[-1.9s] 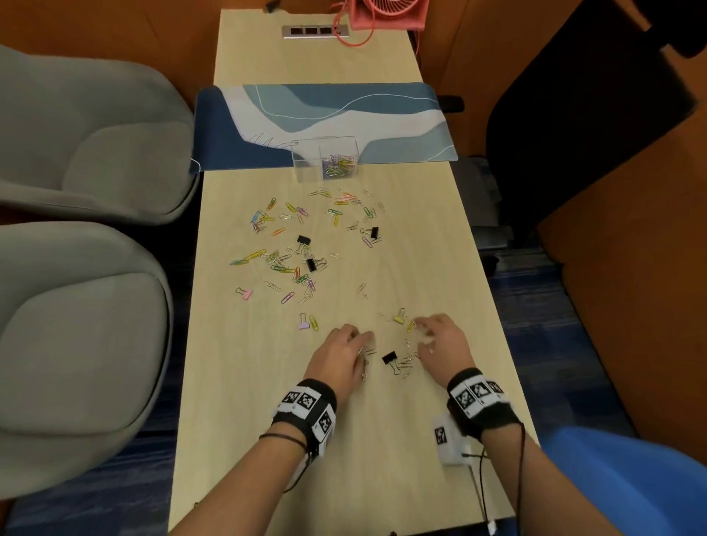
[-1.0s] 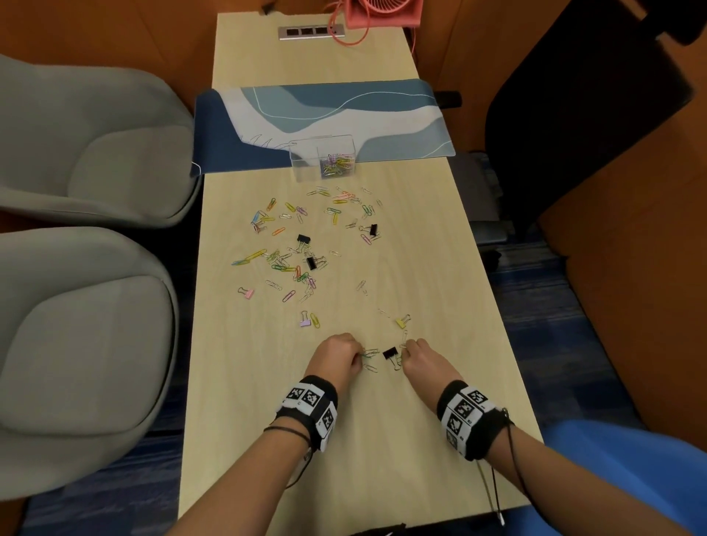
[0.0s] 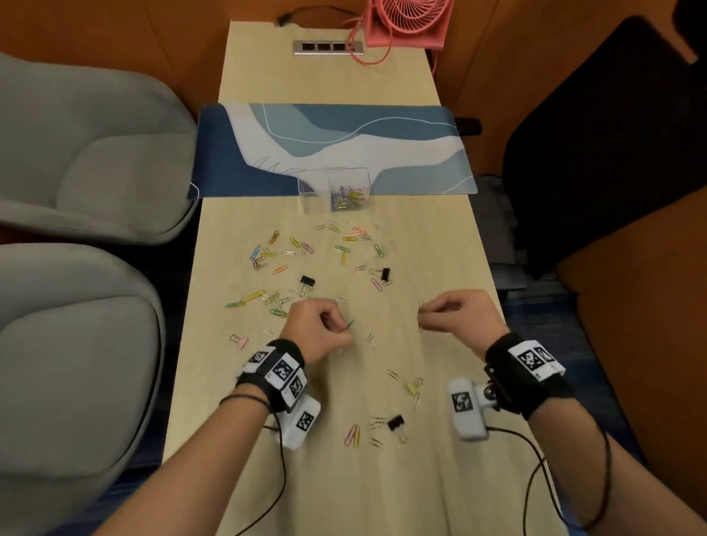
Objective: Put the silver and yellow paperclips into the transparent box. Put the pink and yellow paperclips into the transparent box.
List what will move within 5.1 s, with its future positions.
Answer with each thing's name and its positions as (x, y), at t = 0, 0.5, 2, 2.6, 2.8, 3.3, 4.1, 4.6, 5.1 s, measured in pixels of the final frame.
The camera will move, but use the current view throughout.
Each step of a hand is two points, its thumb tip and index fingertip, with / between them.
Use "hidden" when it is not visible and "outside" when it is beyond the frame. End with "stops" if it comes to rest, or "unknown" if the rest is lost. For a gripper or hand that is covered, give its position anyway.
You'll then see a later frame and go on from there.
black binder clip: (395, 423) (395, 423) (395, 423) (383, 404) (387, 358) (408, 328) stops
yellow binder clip: (413, 388) (413, 388) hidden (412, 371) (434, 353) (447, 357) stops
bunch of silver and green paperclips: (348, 325) (344, 168) hidden hidden hidden hidden hidden hidden hidden
bunch of silver and yellow paperclips: (421, 315) (391, 149) hidden hidden hidden hidden hidden hidden hidden
bunch of pink and green paperclips: hidden hidden hidden hidden hidden hidden (300, 329) (300, 329) (311, 339)
left hand: (346, 338)/(342, 334) (341, 178)/(338, 176) (382, 415)/(384, 400) (393, 414)/(396, 407) (402, 367)/(402, 361) (352, 335)/(360, 324) (301, 403)/(306, 400) (329, 369)/(333, 364) (303, 371)/(315, 348)
right hand: (422, 323)/(426, 316) (394, 166)/(398, 160) (407, 385)/(406, 369) (412, 378)/(405, 374) (434, 360)/(431, 354) (426, 399)/(414, 398) (411, 433)/(380, 399) (395, 447)/(371, 420) (352, 450)/(360, 410)

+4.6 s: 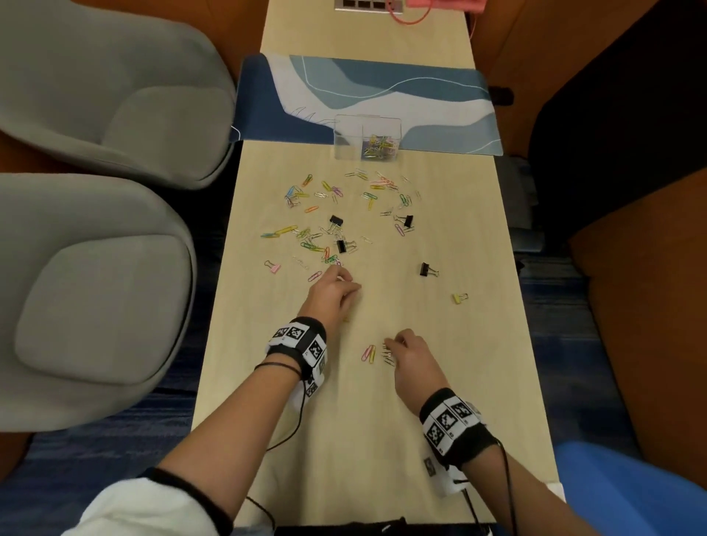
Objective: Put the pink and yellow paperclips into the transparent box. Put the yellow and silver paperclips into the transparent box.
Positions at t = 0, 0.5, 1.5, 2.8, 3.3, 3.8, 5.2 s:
black binder clip: (336, 222) (336, 222) (336, 222) (336, 222) (336, 222) hidden (359, 214)
black binder clip: (342, 246) (342, 246) (342, 246) (342, 246) (342, 246) (342, 246) (412, 246)
bunch of pink and green paperclips: (329, 257) (337, 269) hidden (342, 131) (385, 119) hidden hidden
bunch of pink, yellow and silver paperclips: (377, 354) (376, 352) (353, 337) (414, 162) (409, 105) (381, 127) hidden
left hand: (353, 294)/(356, 291) (328, 296)/(340, 278) (331, 313)/(334, 315) (340, 141)/(337, 136) (383, 123)/(383, 121) (354, 122)/(363, 117) (361, 220)/(361, 214)
right hand: (407, 366)/(387, 343) (368, 364)/(377, 333) (358, 336)/(362, 330) (419, 161)/(417, 155) (411, 107)/(413, 98) (384, 122)/(379, 116) (413, 251)/(417, 248)

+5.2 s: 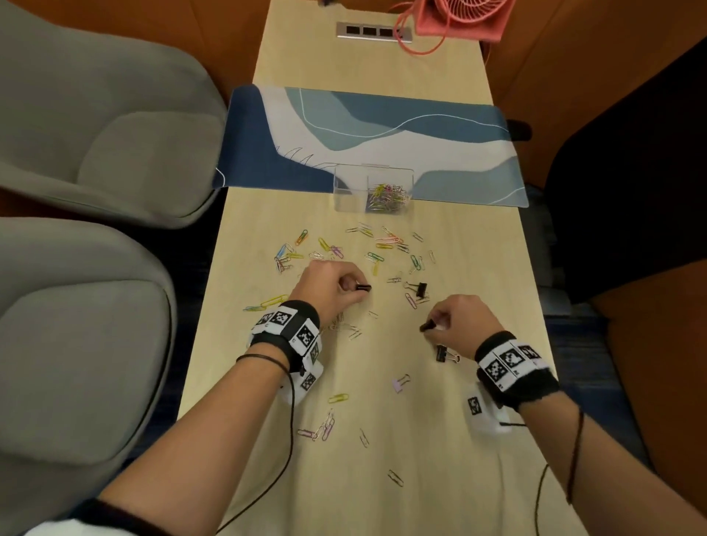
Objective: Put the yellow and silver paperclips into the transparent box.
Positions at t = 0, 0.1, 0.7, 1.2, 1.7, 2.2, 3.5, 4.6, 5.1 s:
black binder clip: (362, 287) (385, 304) (440, 343) stops
black binder clip: (426, 326) (426, 319) (452, 295) (453, 305) (455, 314) (456, 324) stops
black binder clip: (421, 290) (421, 290) (421, 290) (427, 313) stops
bunch of yellow paperclips: hidden hidden hidden hidden hidden hidden hidden (315, 359) (304, 369)
left hand: (364, 296)/(365, 289) (391, 312)/(388, 304) (447, 346)/(445, 338) (286, 328)/(280, 317) (266, 357)/(268, 357) (347, 337)/(358, 327) (310, 384)/(307, 364) (319, 395)/(312, 378) (294, 373)/(299, 368)
right hand: (427, 332)/(432, 327) (427, 314)/(433, 309) (440, 299)/(448, 292) (425, 311)/(425, 299) (402, 311)/(395, 316) (443, 366)/(435, 366) (370, 358)/(350, 351) (352, 397)/(347, 366) (349, 396)/(331, 389)

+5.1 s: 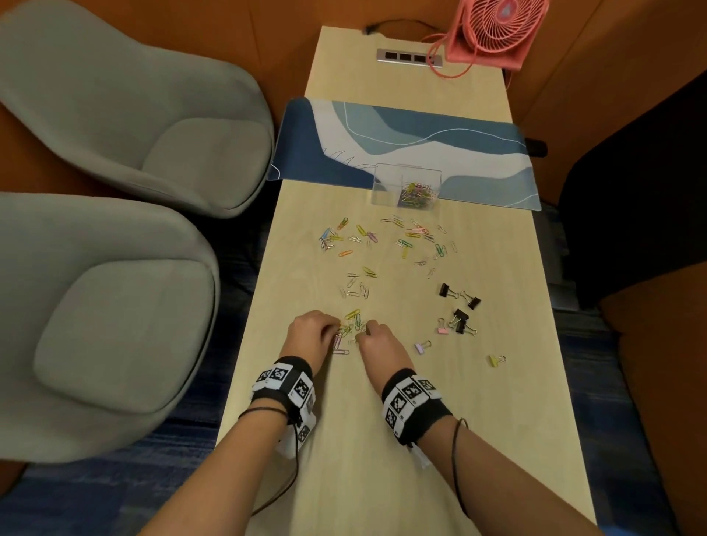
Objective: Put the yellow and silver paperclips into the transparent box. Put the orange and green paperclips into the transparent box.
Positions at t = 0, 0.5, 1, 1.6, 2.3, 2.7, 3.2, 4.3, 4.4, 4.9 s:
bunch of yellow paperclips: (344, 327) (353, 280) (416, 169) (430, 184) hidden hidden hidden hidden hidden hidden
silver paperclip: (361, 330) (387, 309) (461, 176) (438, 171) hidden hidden hidden hidden hidden hidden
bunch of yellow and green paperclips: hidden (353, 320) (353, 320) (353, 320) (353, 320) (354, 323) (344, 321) (363, 251) (376, 226) (428, 171)
bunch of pink and yellow paperclips: hidden hidden hidden hidden (371, 342) (371, 342) (363, 331) (407, 265) (429, 233) (465, 172)
left hand: (335, 329)/(340, 326) (349, 282)/(353, 276) (411, 170)/(415, 164) (419, 179)/(425, 171) (351, 271)/(356, 267) (352, 343)/(354, 309) (336, 328)/(340, 330) (356, 261)/(355, 257) (373, 235)/(371, 231) (422, 171)/(424, 168)
right hand: (381, 349)/(365, 345) (393, 313)/(392, 306) (462, 183)/(463, 177) (444, 172)/(442, 166) (409, 237)/(405, 238) (368, 365)/(378, 336) (361, 335)/(363, 313) (406, 264)/(410, 261) (428, 237)/(431, 235) (466, 170)/(470, 167)

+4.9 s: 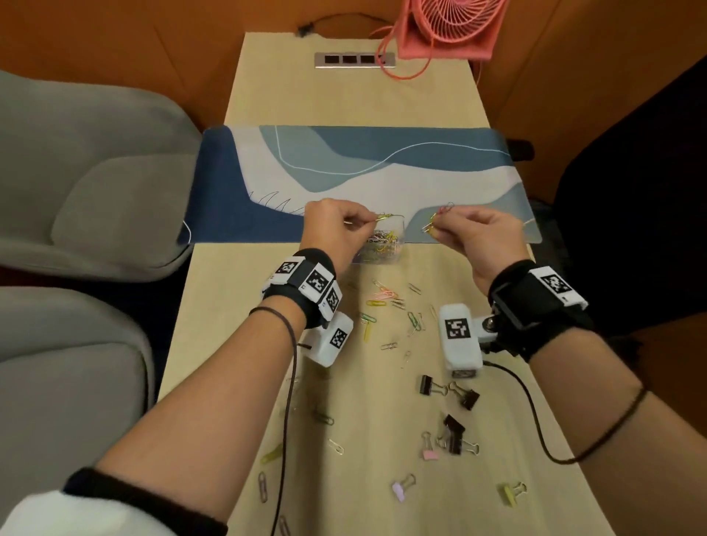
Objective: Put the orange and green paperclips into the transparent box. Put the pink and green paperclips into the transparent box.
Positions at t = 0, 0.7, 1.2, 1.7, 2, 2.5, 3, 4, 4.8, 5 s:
bunch of pink and yellow paperclips: (433, 222) (381, 231) hidden hidden hidden hidden hidden hidden hidden hidden
bunch of yellow and silver paperclips: hidden hidden hidden (272, 447) (276, 483) (267, 471) (291, 381) (385, 230) hidden hidden
bunch of silver paperclips: hidden hidden hidden hidden hidden (299, 458) (343, 418) (440, 206) hidden hidden
bunch of orange and yellow paperclips: hidden hidden hidden hidden hidden hidden hidden hidden (273, 305) (274, 341)
left hand: (373, 222)/(376, 219) (338, 227)/(345, 221) (236, 346)/(265, 333) (285, 482)/(275, 430) (271, 492)/(273, 483) (264, 479)/(269, 485) (290, 391)/(286, 384) (382, 226)/(384, 222) (271, 338)/(298, 322) (264, 391)/(294, 357)
right hand: (435, 220)/(439, 215) (387, 225)/(378, 223) (346, 286)/(329, 282) (332, 444)/(300, 418) (318, 447)/(278, 413) (329, 483)/(318, 474) (345, 423)/(346, 408) (442, 225)/(444, 209) (369, 270)/(362, 266) (344, 390)/(327, 383)

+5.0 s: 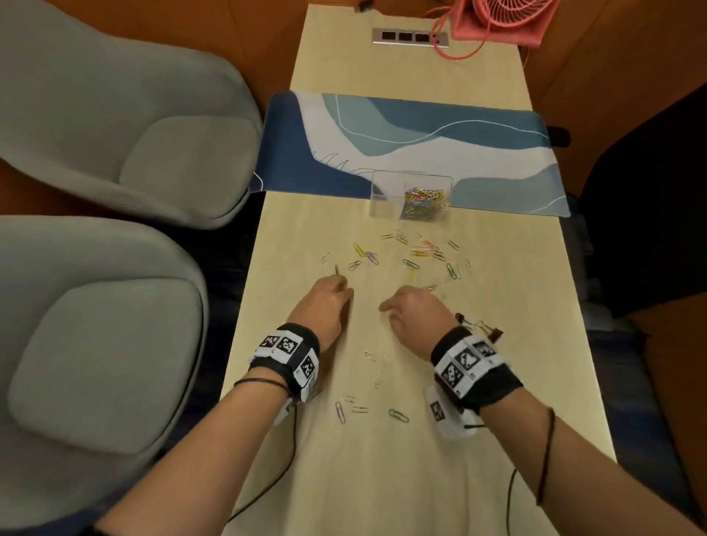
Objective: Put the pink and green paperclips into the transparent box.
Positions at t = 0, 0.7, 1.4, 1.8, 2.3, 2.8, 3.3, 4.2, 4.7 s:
bunch of orange and yellow paperclips: (337, 272) (326, 383) (331, 420) (329, 416) (333, 386) (405, 175) (426, 174) hidden hidden
bunch of green and silver paperclips: (399, 416) (399, 416) (367, 414) (349, 413) (386, 373) (482, 180) (439, 173) hidden hidden
left hand: (327, 309)/(351, 288) (344, 443)/(309, 371) (326, 422)/(324, 421) (311, 420)/(326, 409) (327, 387)/(328, 383) (403, 184)/(401, 181) (427, 173)/(427, 166) (397, 274)/(393, 242) (405, 278)/(408, 277)
right hand: (394, 313)/(379, 308) (393, 430)/(400, 393) (363, 432)/(359, 398) (373, 420)/(362, 419) (386, 371)/(387, 367) (483, 179)/(481, 177) (446, 177)/(441, 173) (457, 289)/(447, 263) (431, 294)/(429, 277)

